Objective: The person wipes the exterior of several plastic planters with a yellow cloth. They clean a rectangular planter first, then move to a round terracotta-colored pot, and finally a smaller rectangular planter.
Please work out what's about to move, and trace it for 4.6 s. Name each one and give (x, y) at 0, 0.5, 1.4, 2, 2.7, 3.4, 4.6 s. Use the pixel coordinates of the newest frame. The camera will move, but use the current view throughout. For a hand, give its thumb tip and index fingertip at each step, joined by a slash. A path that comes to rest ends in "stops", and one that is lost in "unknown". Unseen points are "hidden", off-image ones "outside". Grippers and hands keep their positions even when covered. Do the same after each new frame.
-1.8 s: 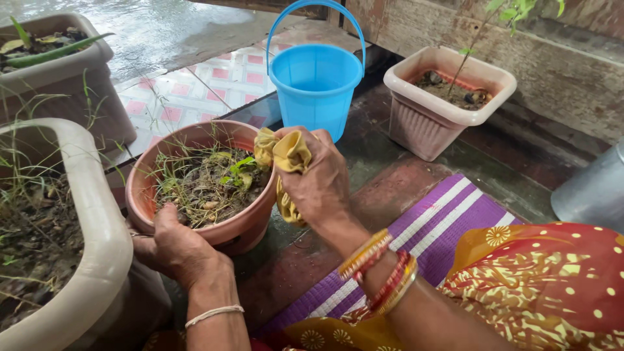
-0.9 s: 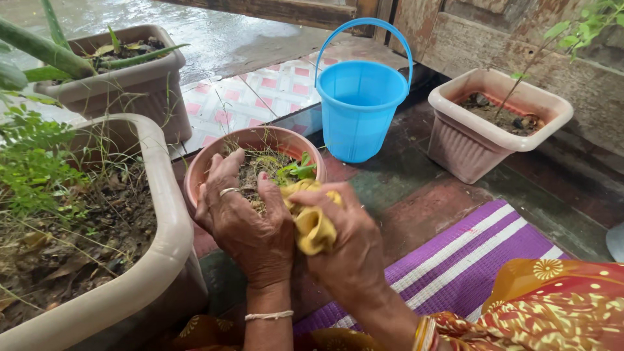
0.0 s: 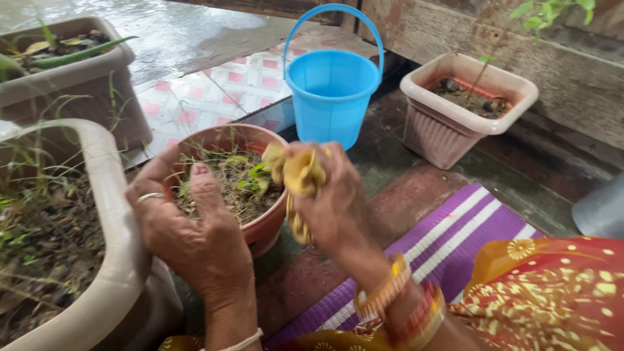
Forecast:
yellow cloth: (296, 177) (296, 196) (307, 168) (290, 171) (298, 164) (296, 158) (303, 191)
round terracotta-colored pot: (226, 189) (243, 182) (229, 189) (229, 189) (229, 189) (219, 189) (224, 191)
left hand: (201, 169)/(177, 157) (228, 159)/(209, 143) (338, 299)/(331, 304) (314, 276)/(313, 283) (269, 257)/(280, 258) (172, 190)/(136, 192) (181, 202)/(150, 178)
right hand: (284, 180)/(285, 154) (288, 197)/(291, 170) (293, 169)/(297, 149) (285, 176)/(287, 148) (284, 167)/(287, 137) (282, 154)/(288, 137) (289, 185)/(301, 165)

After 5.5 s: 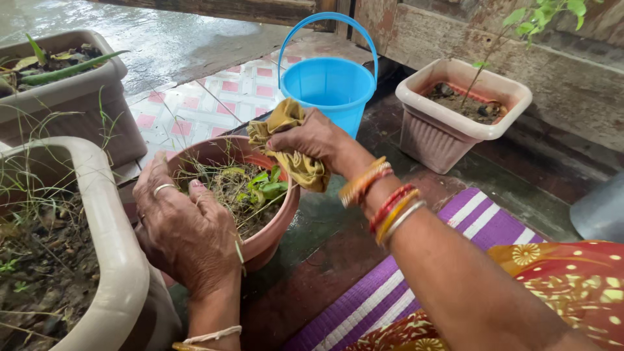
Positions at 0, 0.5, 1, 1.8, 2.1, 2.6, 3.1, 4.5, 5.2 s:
yellow cloth: (287, 142) (307, 171) (324, 194) (311, 174) (314, 193) (295, 153) (295, 160) (269, 142) (267, 139)
round terracotta-colored pot: (228, 200) (238, 210) (239, 211) (238, 208) (238, 215) (239, 214) (231, 214) stops
left hand: (197, 187)/(161, 158) (201, 188)/(169, 156) (207, 184)/(171, 158) (212, 182)/(174, 158) (200, 186)/(185, 152) (216, 188)/(187, 156) (222, 186)/(186, 158) (225, 196)/(194, 157) (228, 199)/(200, 161)
right hand: (271, 148)/(274, 137) (291, 170)/(298, 153) (304, 190)/(308, 168) (289, 176)/(294, 156) (298, 186)/(294, 174) (279, 157)/(286, 140) (276, 162)/(289, 149) (256, 149)/(267, 136) (255, 148)/(264, 134)

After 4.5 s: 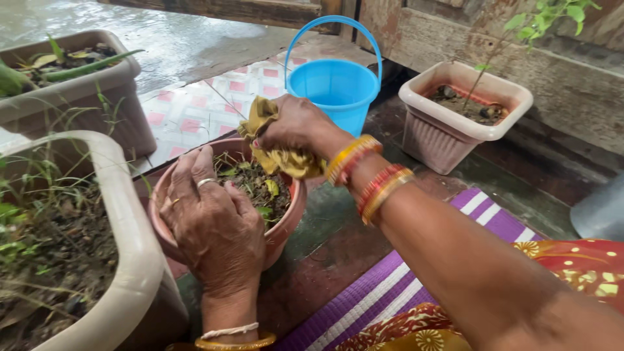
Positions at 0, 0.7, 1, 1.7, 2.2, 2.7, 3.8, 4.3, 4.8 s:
yellow cloth: (273, 138) (271, 136) (318, 185) (291, 200) (288, 159) (289, 149) (304, 197) (299, 202) (290, 162)
round terracotta-colored pot: (230, 203) (232, 204) (229, 205) (214, 199) (220, 199) (223, 200) (218, 200) (222, 206) (211, 203)
left hand: (231, 187)/(204, 149) (233, 190)/(209, 153) (232, 188)/(208, 154) (230, 187)/(223, 149) (243, 187)/(232, 158) (244, 191)/(234, 158) (245, 189)/(233, 161) (236, 188)/(233, 165) (242, 184)/(230, 162)
right hand: (261, 145)/(271, 133) (260, 144)/(268, 131) (294, 180)/(297, 165) (281, 181)/(291, 164) (266, 161)/(277, 145) (277, 152)/(281, 139) (281, 195)/(281, 173) (286, 194)/(291, 189) (267, 159)/(269, 151)

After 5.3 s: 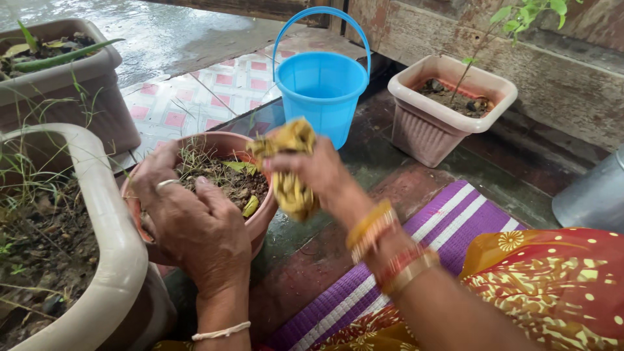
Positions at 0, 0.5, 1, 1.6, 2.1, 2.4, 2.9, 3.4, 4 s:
yellow cloth: (289, 164) (289, 189) (292, 178) (279, 161) (280, 134) (311, 168) (303, 155) (294, 141) (304, 143)
round terracotta-colored pot: (201, 199) (207, 197) (206, 198) (198, 201) (221, 196) stops
left hand: (204, 182)/(176, 149) (183, 177)/(153, 158) (169, 167)/(142, 155) (194, 164)/(161, 149) (188, 159)/(149, 148) (195, 172)/(157, 146) (147, 194)/(136, 184) (128, 202)/(138, 182) (165, 191)/(137, 190)
right hand: (264, 167)/(267, 147) (268, 185)/(272, 165) (266, 178)/(267, 151) (263, 169)/(259, 151) (266, 148)/(260, 131) (292, 166)/(289, 148) (278, 155)/(282, 143) (278, 150)/(278, 129) (285, 155)/(282, 132)

